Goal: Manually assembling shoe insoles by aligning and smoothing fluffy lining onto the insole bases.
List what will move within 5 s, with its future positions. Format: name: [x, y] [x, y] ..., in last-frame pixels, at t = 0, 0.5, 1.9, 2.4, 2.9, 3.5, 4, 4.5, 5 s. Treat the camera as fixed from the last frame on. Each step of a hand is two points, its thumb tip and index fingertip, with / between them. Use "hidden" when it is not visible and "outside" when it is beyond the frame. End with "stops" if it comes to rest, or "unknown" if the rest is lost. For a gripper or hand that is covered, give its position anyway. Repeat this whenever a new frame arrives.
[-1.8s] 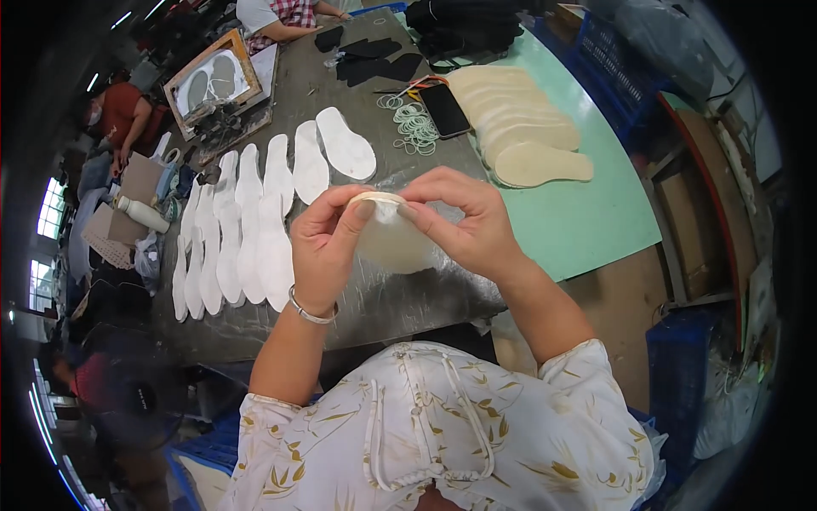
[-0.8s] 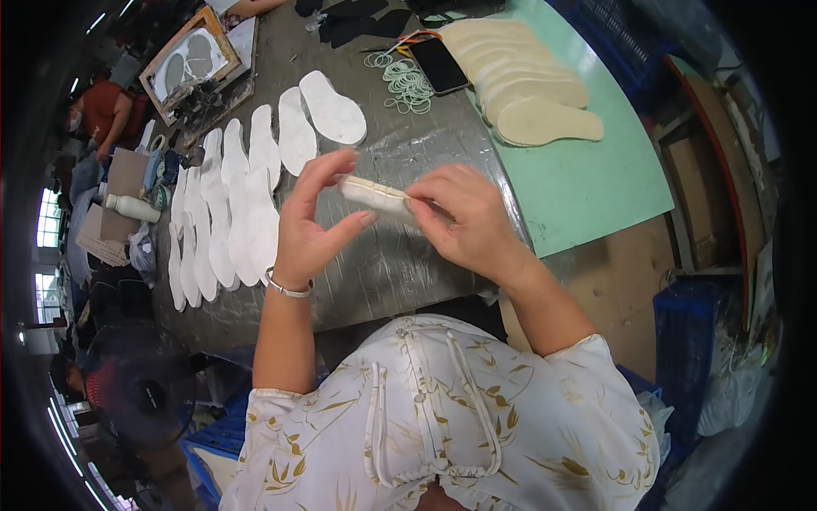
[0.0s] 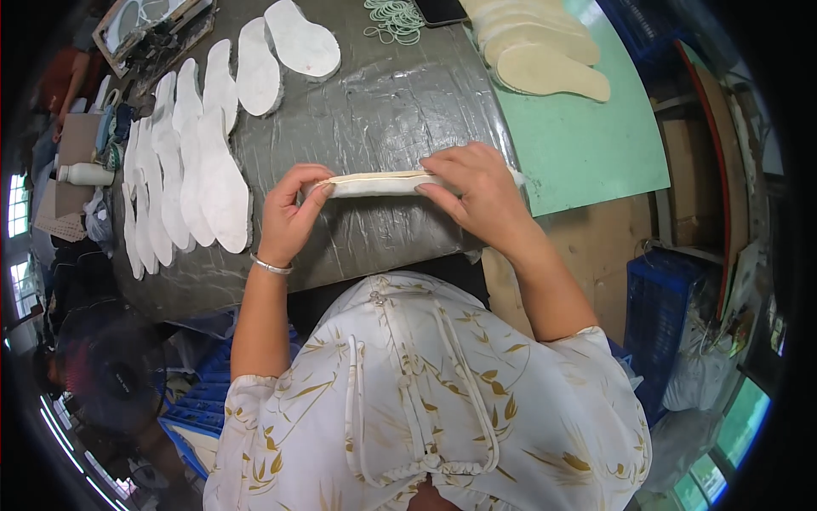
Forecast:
fleece-lined beige insole: [402, 184] [404, 190] [428, 196] [440, 199] [432, 212] [449, 154] [451, 134] [564, 84] [546, 57]
left hand: [328, 187]/[329, 179] [326, 195]/[328, 185] [384, 207]/[390, 194] [382, 207]/[389, 196] [373, 227]/[384, 214] [373, 179]/[381, 166] [385, 153]/[393, 140] [368, 188]/[373, 173] [352, 212]/[353, 197]
right hand: [428, 190]/[430, 168] [424, 191]/[428, 181] [514, 182]/[507, 164] [523, 188]/[517, 168] [534, 205]/[520, 185] [472, 165]/[455, 147] [470, 152]/[457, 132] [577, 90]/[571, 97] [543, 77]/[536, 85]

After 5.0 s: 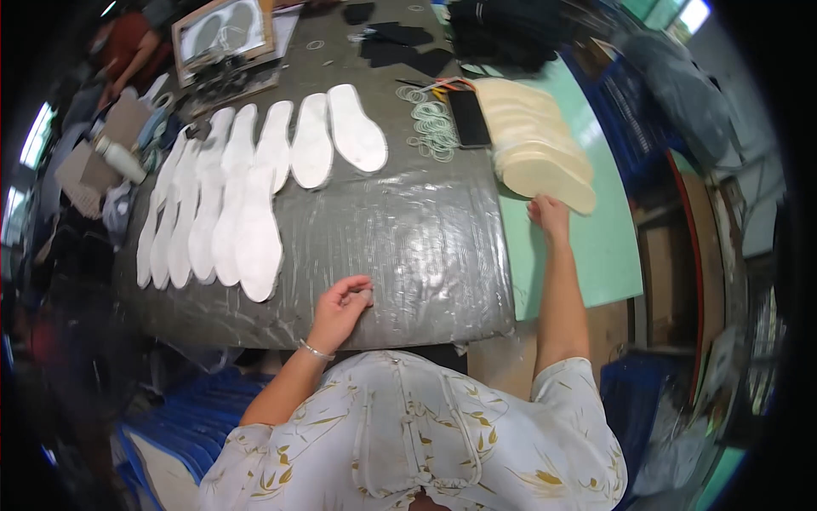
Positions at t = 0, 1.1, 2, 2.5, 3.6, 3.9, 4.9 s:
white fluffy insole lining: [258, 236] [245, 237] [224, 152] [225, 137] [235, 71] [220, 31] [354, 291]
left hand: [366, 294]/[368, 281] [238, 296]/[233, 285] [270, 212]/[268, 191] [283, 201]/[282, 191] [278, 194]/[274, 199] [271, 203]/[261, 177] [251, 305]/[247, 293]
right hand: [538, 195]/[531, 202] [254, 280]/[259, 275] [203, 119]/[210, 110] [203, 97]/[211, 92] [223, 12]/[236, 4] outside [460, 269]/[451, 264]

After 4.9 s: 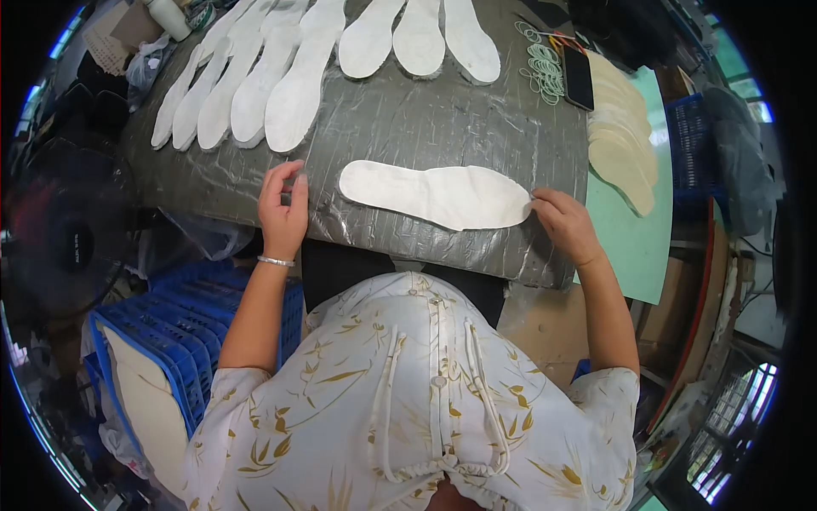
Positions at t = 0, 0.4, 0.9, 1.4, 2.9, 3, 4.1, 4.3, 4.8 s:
beige insole base: hidden hidden [131, 368] [120, 391] [126, 366] [126, 363] [124, 165] [281, 98] [377, 95]
overlapping batch of beige insole bases: [147, 409] [147, 409] [160, 440] [149, 434] [150, 450] [150, 449] [139, 368] stops
left hand: [301, 180]/[301, 164] [236, 260]/[214, 247] [183, 410]/[169, 410] [127, 426]/[130, 426] [154, 400]/[155, 398] [156, 398]/[158, 397] [15, 266]/[20, 242] [128, 114]/[146, 97] [222, 79]/[237, 69]
right hand: [543, 214]/[538, 206] [583, 199]/[574, 177] [474, 151]/[451, 135] [470, 165]/[447, 146] [182, 403]/[177, 402] [183, 400]/[178, 399] [271, 135]/[279, 100] [456, 129]/[449, 113] [512, 127]/[495, 125]

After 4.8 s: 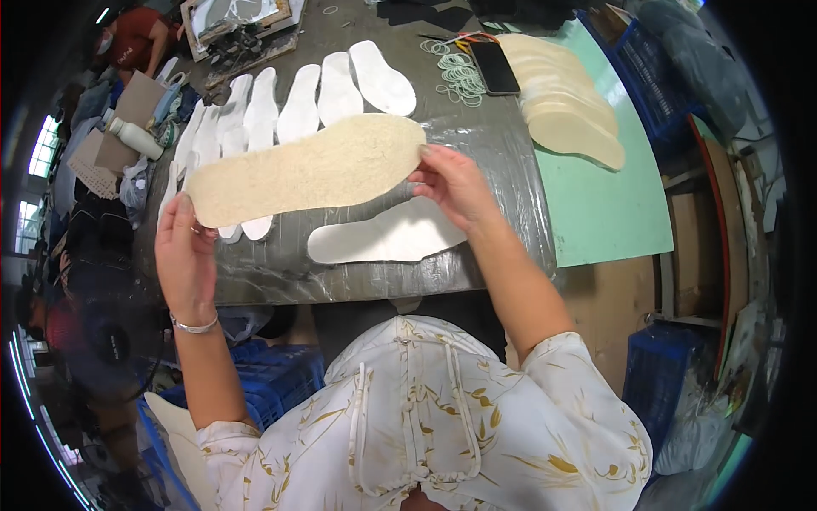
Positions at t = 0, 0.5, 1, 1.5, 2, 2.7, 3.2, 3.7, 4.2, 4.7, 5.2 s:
white fluffy insole lining: [389, 235] [389, 235] [389, 235] [389, 235] [389, 235] [389, 235] [389, 235] [389, 235] [389, 235] [389, 235] [312, 259]
beige insole base: [306, 170] [382, 195] [395, 229] [394, 228] [392, 226] [393, 226] [394, 230] [397, 232] [388, 236] [378, 237] [396, 235]
left hand: [183, 200]/[193, 189] [276, 222]/[274, 215] [297, 240]/[287, 227] [298, 237]/[288, 226] [298, 233]/[287, 222] [300, 232]/[291, 224] [306, 239]/[296, 229] [318, 242]/[308, 233] [320, 247]/[312, 236] [309, 254]/[301, 242] [307, 257]/[310, 258]
right hand: [426, 149]/[413, 153] [482, 174]/[483, 182] [485, 212]/[489, 225] [478, 210]/[489, 227] [478, 211]/[483, 223] [479, 212]/[487, 223] [478, 214]/[487, 224] [486, 212]/[494, 221] [417, 237]/[418, 188] [358, 260]/[339, 207] [348, 270]/[330, 223]

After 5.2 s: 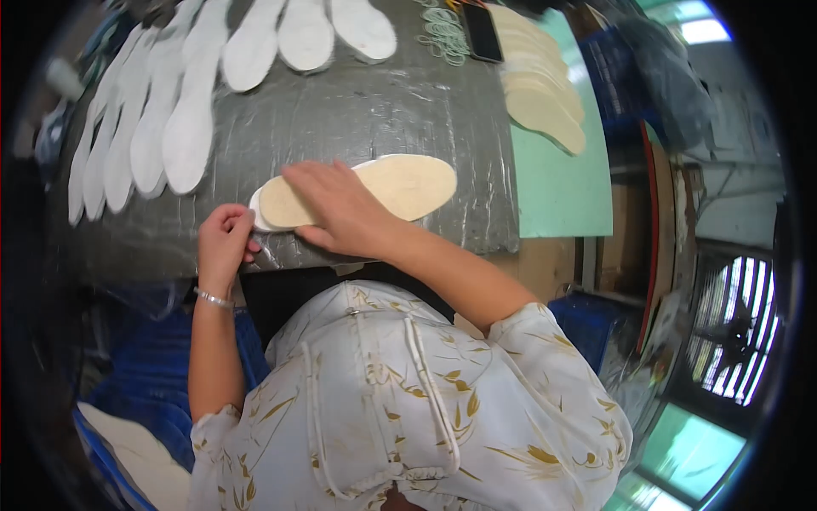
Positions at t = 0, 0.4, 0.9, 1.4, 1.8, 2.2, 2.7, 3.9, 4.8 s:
white fluffy insole lining: [262, 215] [289, 218] [359, 207] [437, 198] [436, 184] [437, 182] [435, 182] [403, 153] [422, 160]
beige insole base: [364, 192] [384, 192] [402, 190] [417, 188] [392, 132] [377, 92] [410, 89] [372, 61] [419, 60]
left hand: [249, 212]/[251, 213] [256, 214]/[235, 180] [409, 218]/[427, 148] [412, 225]/[432, 145] [410, 217]/[405, 70] [363, 205]/[391, 37] [372, 175]/[400, 26] [358, 10]/[365, 20] [391, 96]/[427, 58]
right hand: [304, 230]/[290, 171] [310, 231]/[301, 167] [494, 202]/[497, 186] [482, 203]/[484, 182] [500, 169]/[506, 125] [472, 130]/[486, 82] [480, 126]/[480, 110] [436, 106]/[445, 78] [452, 98]/[461, 77]

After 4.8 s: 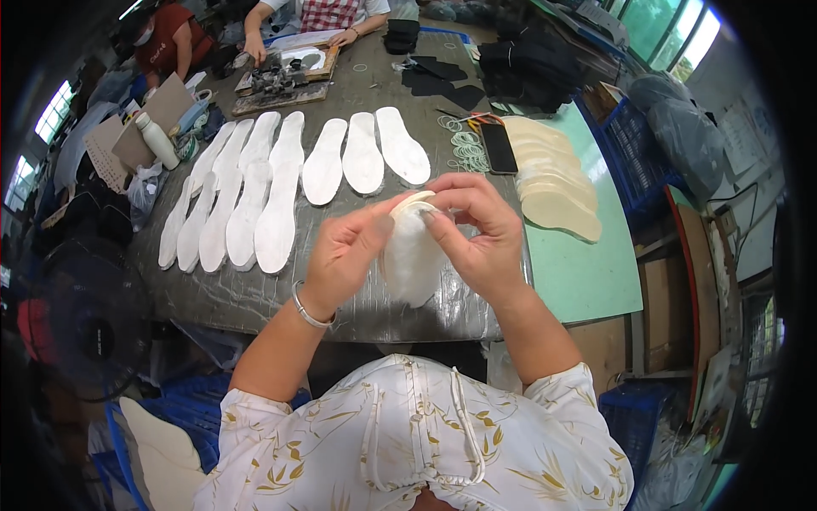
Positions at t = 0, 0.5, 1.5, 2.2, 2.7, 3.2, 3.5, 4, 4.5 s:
white fluffy insole lining: [411, 255] [397, 244] [381, 240] [407, 204] [366, 206] [377, 213] [392, 219] [436, 234] [422, 235]
beige insole base: [408, 201] [395, 191] [392, 206] [409, 227] [417, 236] [411, 203] [428, 196] [425, 196] [420, 197]
left hand: [393, 223]/[416, 197] [357, 208]/[374, 187] [312, 205]/[324, 180] [350, 154]/[380, 157] [320, 178]/[341, 163] [308, 201]/[323, 185] [310, 238]/[329, 213] [423, 203]/[461, 201] [401, 181]/[445, 183]
right hand: [429, 219]/[432, 206] [428, 227]/[430, 206] [423, 237]/[424, 215] [445, 174]/[431, 174] [477, 195]/[453, 185] [447, 271]/[443, 237] [465, 237]/[464, 215] [473, 204]/[465, 183] [470, 203]/[460, 191]

